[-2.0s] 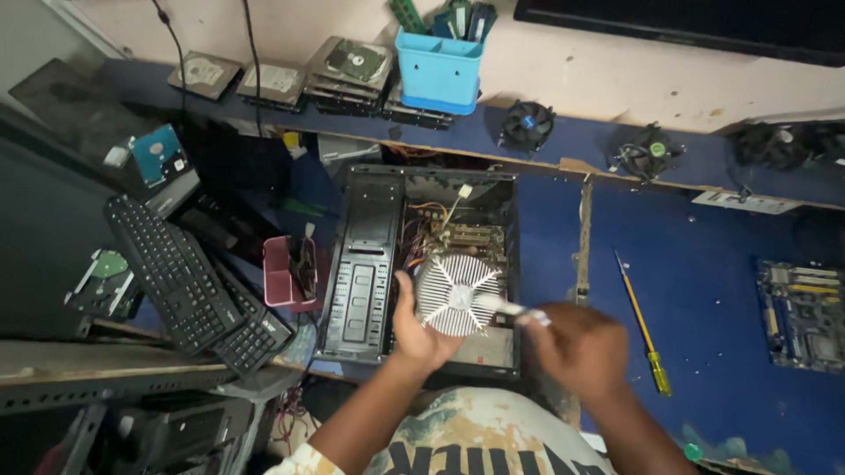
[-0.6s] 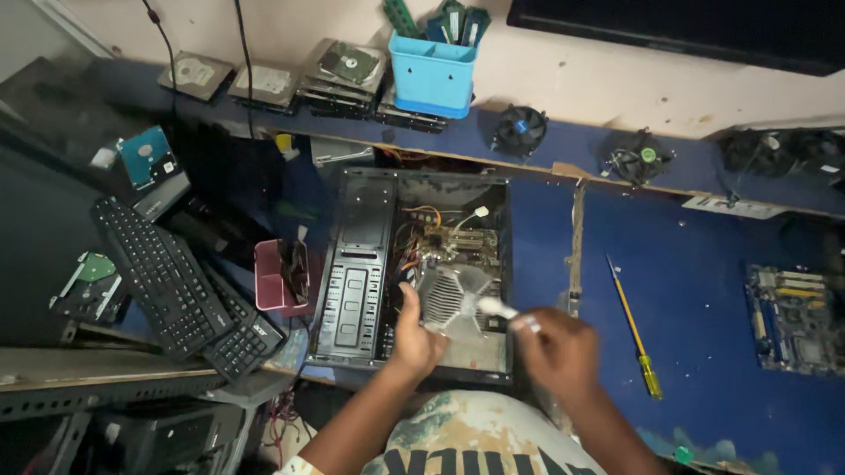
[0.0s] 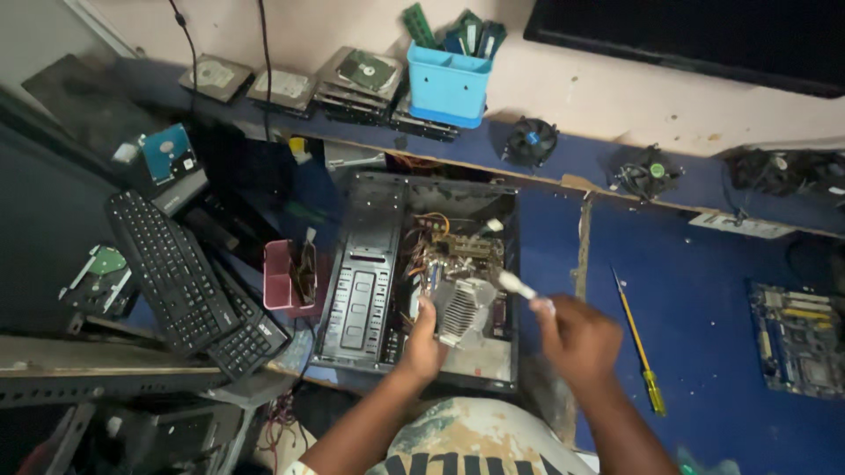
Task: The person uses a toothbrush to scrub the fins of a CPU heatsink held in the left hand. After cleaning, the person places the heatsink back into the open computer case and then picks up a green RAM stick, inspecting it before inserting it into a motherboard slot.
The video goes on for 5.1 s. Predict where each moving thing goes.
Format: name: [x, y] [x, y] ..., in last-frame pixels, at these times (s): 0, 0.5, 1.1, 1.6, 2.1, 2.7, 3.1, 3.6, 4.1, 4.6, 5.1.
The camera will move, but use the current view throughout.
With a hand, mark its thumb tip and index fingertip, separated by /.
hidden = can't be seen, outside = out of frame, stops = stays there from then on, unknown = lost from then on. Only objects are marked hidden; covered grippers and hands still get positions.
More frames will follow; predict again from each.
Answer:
CPU heatsink with black fan: [462, 311] [465, 307] [464, 305] [443, 290] [442, 294] [431, 291] [452, 298] [463, 302] [464, 300] [454, 290] [501, 305]
white and blue toothbrush: [539, 302] [531, 313] [510, 318] [516, 337] [493, 346] [515, 338] [512, 340] [507, 345] [524, 340] [571, 318] [538, 320]
left hand: [423, 297]/[461, 284] [447, 310]/[446, 273] [456, 317]/[437, 273] [410, 303]/[414, 264] [417, 322]/[412, 267] [413, 327]/[392, 268] [439, 330]/[419, 266] [450, 333]/[435, 270] [455, 330]/[433, 270] [447, 316]/[423, 260] [515, 346]/[495, 287]
right hand: [537, 300]/[539, 300] [525, 311]/[531, 312] [511, 324]/[525, 328] [515, 341]/[527, 339] [491, 351]/[506, 345] [512, 344]/[530, 342] [514, 353]/[533, 337] [505, 357]/[519, 343] [522, 349]/[537, 341] [554, 325]/[574, 323] [508, 332]/[520, 317]

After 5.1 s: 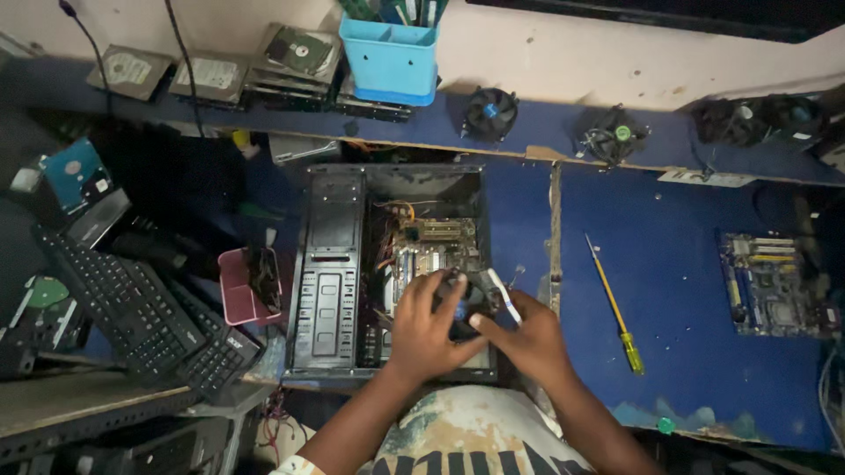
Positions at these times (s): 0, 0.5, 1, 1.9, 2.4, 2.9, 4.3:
CPU heatsink with black fan: [465, 302] [546, 172] [544, 118] [487, 132] stops
white and blue toothbrush: [510, 303] [602, 198] [597, 147] [466, 306] [470, 305] [473, 282] [467, 272]
left hand: [487, 335]/[460, 278] [459, 301]/[420, 253] [400, 307]/[375, 282] [313, 291]/[377, 267] [317, 288]/[380, 268] [195, 375]/[348, 306] [297, 298]/[396, 255]
right hand: [480, 320]/[491, 301] [563, 190]/[558, 201] [565, 130]/[553, 148] [495, 279]/[437, 301] [500, 280]/[440, 298] [493, 271]/[441, 288] [460, 284]/[472, 298]

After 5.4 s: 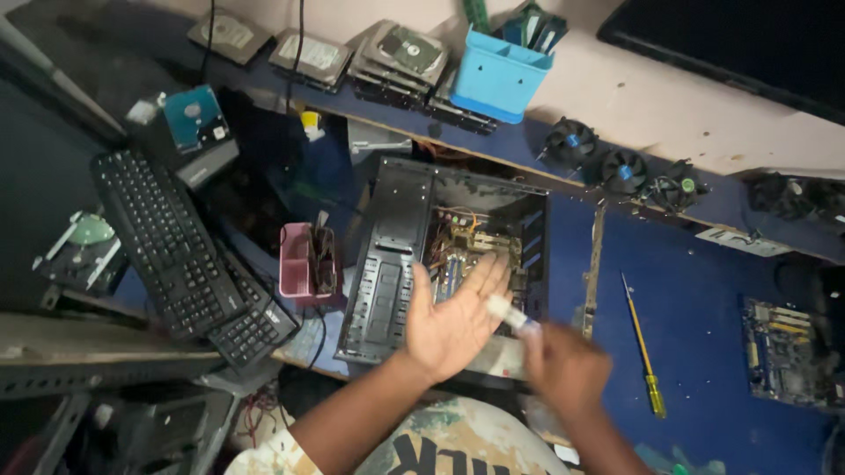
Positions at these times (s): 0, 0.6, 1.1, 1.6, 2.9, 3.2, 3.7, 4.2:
white and blue toothbrush: [528, 325] [523, 344] [506, 358] [518, 381] [561, 309] stops
left hand: [409, 263]/[500, 250] [462, 330]/[477, 244] [478, 352]/[441, 230] [460, 289]/[430, 242] [451, 318]/[449, 318] stops
right hand: [521, 337]/[528, 343] [522, 345]/[525, 359] [510, 368]/[515, 397] [525, 378]/[515, 403] [546, 258]/[547, 256] [471, 252]/[476, 251] [467, 251]/[473, 251] [462, 243]/[472, 243]

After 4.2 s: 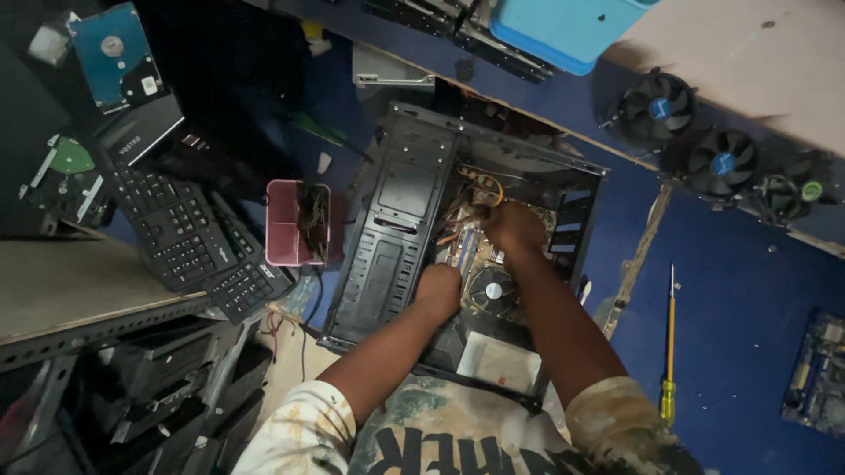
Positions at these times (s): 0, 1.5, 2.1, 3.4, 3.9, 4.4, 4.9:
green RAM stick: [466, 251] [505, 326] [525, 355] [521, 349] [512, 342] [490, 359] [497, 285]
left hand: [451, 291]/[450, 285] [505, 342]/[507, 322] [483, 344]/[504, 314] [486, 337]/[497, 322] [483, 333]/[491, 306] [489, 332]/[498, 307] [453, 289]/[458, 277]
right hand: [481, 217]/[494, 216] [555, 352]/[536, 347] [578, 376]/[561, 378] [555, 367]/[548, 376] [544, 364]/[536, 372] [499, 374]/[492, 363] [500, 289]/[506, 290]

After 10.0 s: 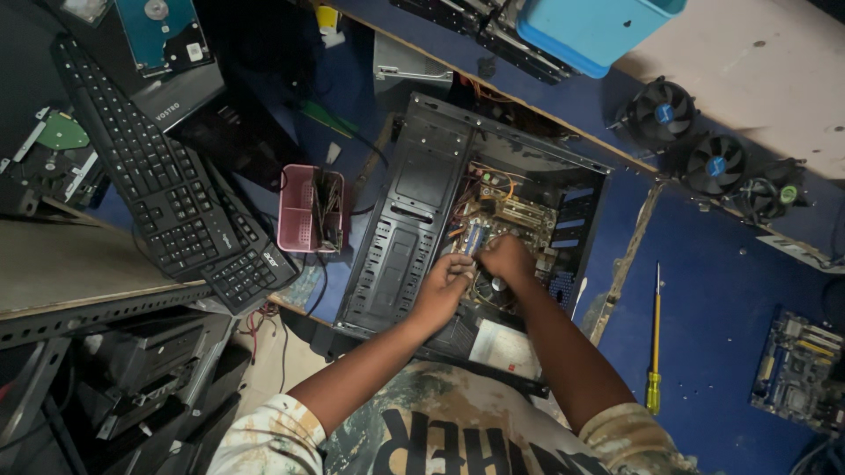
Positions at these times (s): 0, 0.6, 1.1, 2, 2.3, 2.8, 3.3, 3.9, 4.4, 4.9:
left hand: [468, 277]/[470, 263] [467, 278]/[470, 262] [469, 278]/[471, 263] [467, 278]/[471, 263] [470, 283]/[471, 269] [468, 271]/[464, 272] [461, 282]/[457, 277] stops
right hand: [476, 255]/[489, 259] [476, 257]/[488, 260] [476, 256]/[488, 259] [476, 253]/[487, 247] [473, 257]/[488, 253] [471, 259]/[492, 239] [482, 236]/[500, 241] [483, 236]/[503, 244] [481, 235]/[500, 241] [498, 224]/[498, 219]

